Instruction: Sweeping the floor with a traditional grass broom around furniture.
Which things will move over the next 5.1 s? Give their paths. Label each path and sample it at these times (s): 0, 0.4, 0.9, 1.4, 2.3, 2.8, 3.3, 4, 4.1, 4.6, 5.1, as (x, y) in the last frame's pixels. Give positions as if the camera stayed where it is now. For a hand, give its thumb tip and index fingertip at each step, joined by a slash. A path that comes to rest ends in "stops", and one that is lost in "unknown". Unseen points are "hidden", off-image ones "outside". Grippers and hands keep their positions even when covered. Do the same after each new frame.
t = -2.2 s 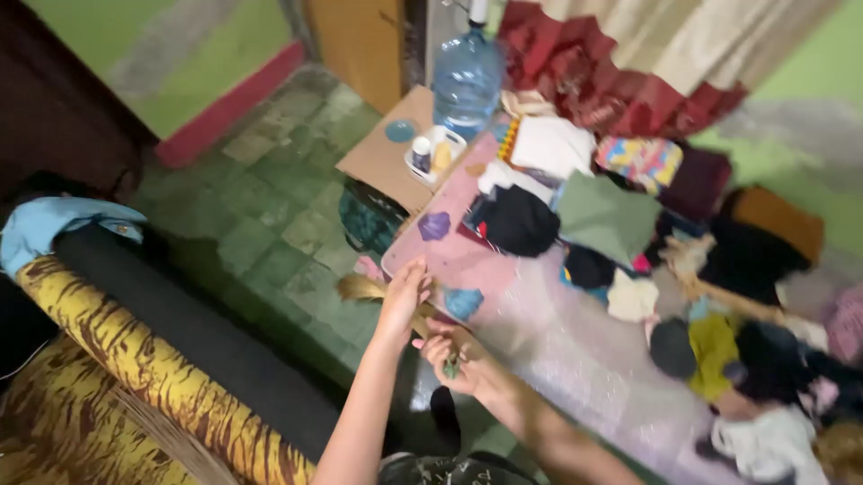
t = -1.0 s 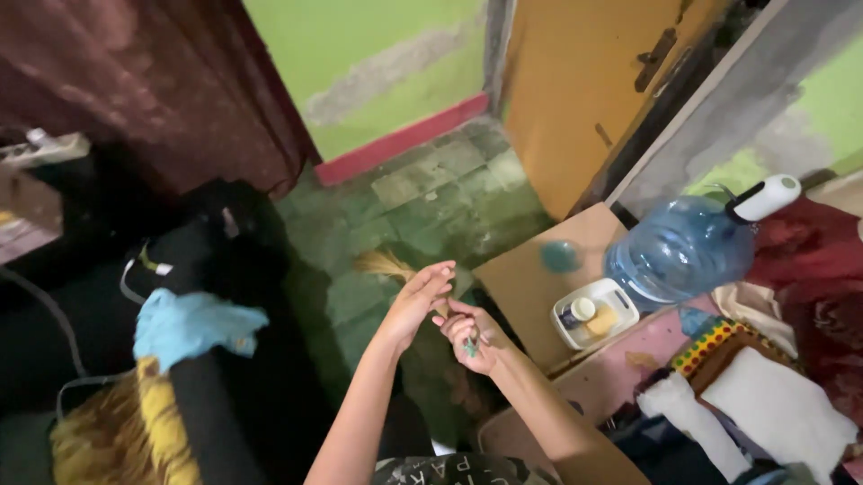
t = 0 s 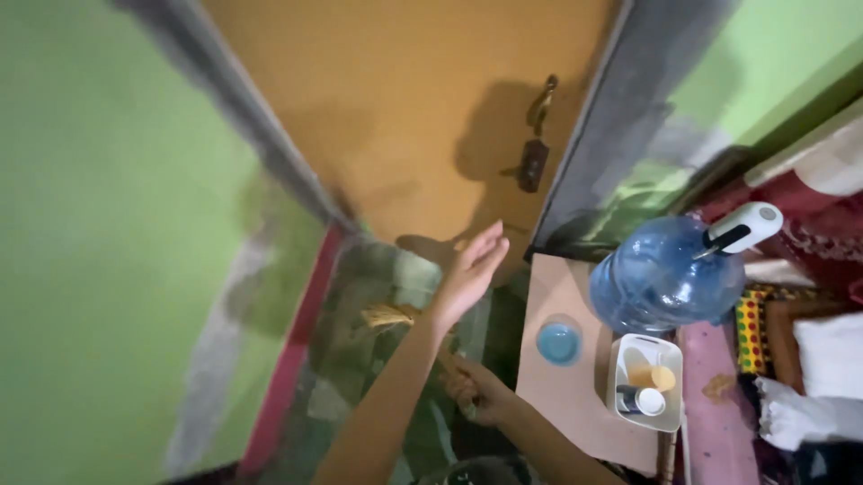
small worn grass broom: (429, 337) (455, 317) (437, 299) (396, 285) (404, 340) (404, 335) (392, 354) (362, 262) (357, 263) (332, 257) (321, 246)
left hand: (503, 244)/(500, 224) (521, 122)/(510, 114) (524, 111)/(531, 96) (455, 206)/(466, 199) (464, 180)/(466, 160) (455, 174)/(456, 148) (437, 183)/(450, 172) (325, 232)/(337, 226) (323, 217)/(329, 216) (297, 204)/(301, 203) (283, 203)/(286, 201)
right hand: (458, 357)/(446, 375) (474, 314)/(460, 328) (407, 305)/(395, 316) (353, 291)/(337, 299) (335, 373)/(328, 371) (355, 351)/(347, 351) (330, 366)/(322, 366) (336, 219)/(337, 224) (354, 223)/(361, 228) (380, 171)/(402, 182) (367, 140)/(394, 147)

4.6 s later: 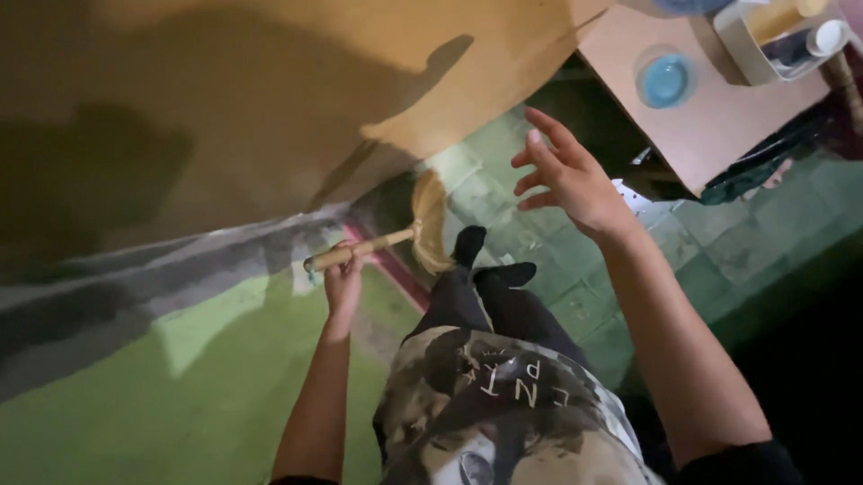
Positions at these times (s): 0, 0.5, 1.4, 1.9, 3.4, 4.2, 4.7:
small worn grass broom: (395, 238) (373, 243) (343, 238) (336, 226) stops
left hand: (358, 251)/(355, 245) (338, 264)/(334, 258) (315, 249)/(319, 250) (533, 62)/(533, 43) (476, 44)/(479, 32) outside outside
right hand: (533, 138)/(528, 115) (495, 124)/(498, 86) (566, 148)/(562, 123) (599, 2)/outside outside outside (739, 142)/(720, 161)

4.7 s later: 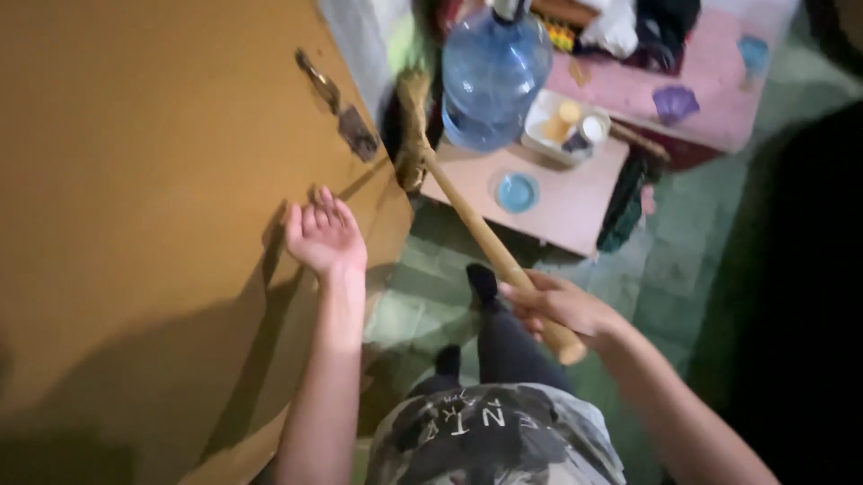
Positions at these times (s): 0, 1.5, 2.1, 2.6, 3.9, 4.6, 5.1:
large grass broom with long wooden handle: (452, 195) (594, 380) (586, 364) (700, 442) outside (790, 297) (828, 404)
left hand: (293, 208)/(306, 198) (393, 300)/(392, 317) (550, 378)/(532, 354) (653, 373)/(639, 353) (741, 353)/(725, 341) (744, 314)/(726, 304) (827, 254)/(803, 248)
right hand: (503, 288)/(508, 298) (600, 483)/(599, 484) (591, 434)/(585, 439) outside outside (764, 325)/(760, 332) outside

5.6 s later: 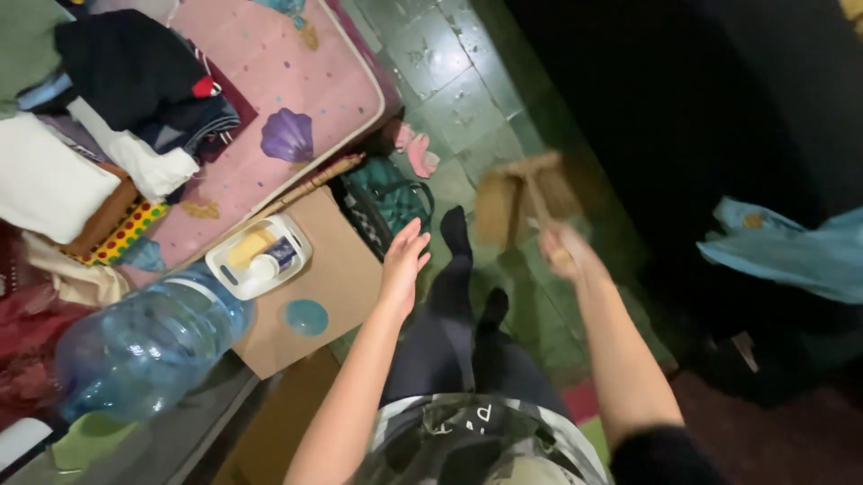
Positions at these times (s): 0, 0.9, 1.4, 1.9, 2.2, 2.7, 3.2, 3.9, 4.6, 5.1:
large grass broom with long wooden handle: (537, 199) (597, 259) (452, 3) outside outside outside outside outside outside outside
left hand: (423, 237)/(418, 220) (440, 173)/(435, 158) (386, 156)/(381, 146) (387, 39)/(381, 41) outside outside outside outside outside outside
right hand: (549, 222)/(551, 233) (645, 330)/(627, 322) (466, 47)/(476, 63) (579, 3)/(534, 7) outside outside outside outside outside outside

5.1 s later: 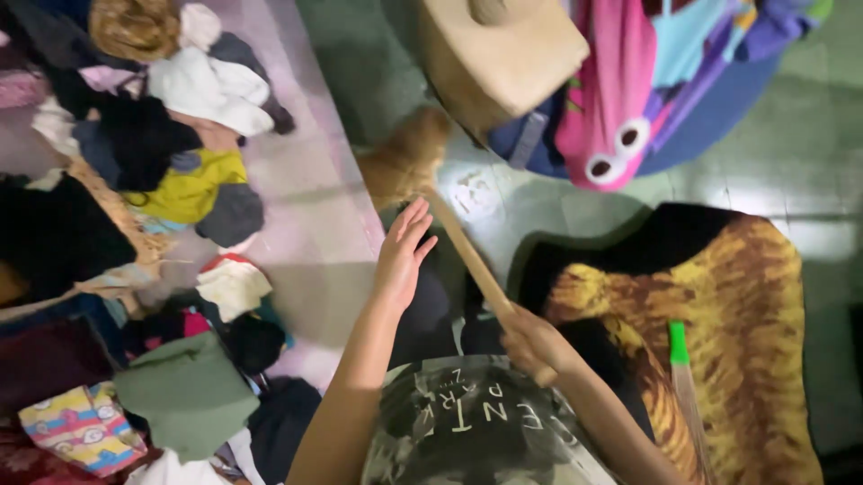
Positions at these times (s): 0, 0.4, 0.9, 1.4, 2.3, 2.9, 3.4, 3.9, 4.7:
large grass broom with long wooden handle: (445, 222) (394, 108) outside outside (368, 19) (368, 73) (507, 232) (477, 251) (724, 228)
left hand: (421, 220)/(420, 199) (323, 152)/(328, 133) (277, 41)/(282, 36) outside outside (331, 138)/(333, 121) (495, 182)/(488, 160) (552, 253)/(543, 223) (635, 265)/(626, 238)
right hand: (508, 315)/(495, 304) (422, 166)/(423, 173) outside outside (417, 91)/(410, 105) (400, 154)/(398, 158) (510, 314)/(506, 318) (505, 304)/(512, 311) (673, 273)/(682, 263)

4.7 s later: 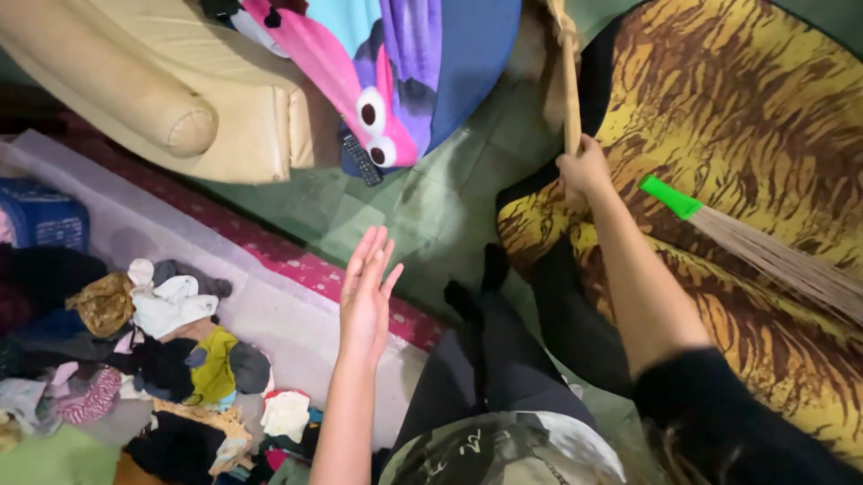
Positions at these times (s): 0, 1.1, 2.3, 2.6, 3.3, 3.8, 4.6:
large grass broom with long wooden handle: (570, 74) (532, 118) outside outside outside outside outside
left hand: (375, 256)/(373, 228) (412, 209)/(414, 183) outside outside outside outside outside
right hand: (561, 158)/(570, 137) (538, 177)/(541, 187) outside outside outside outside outside

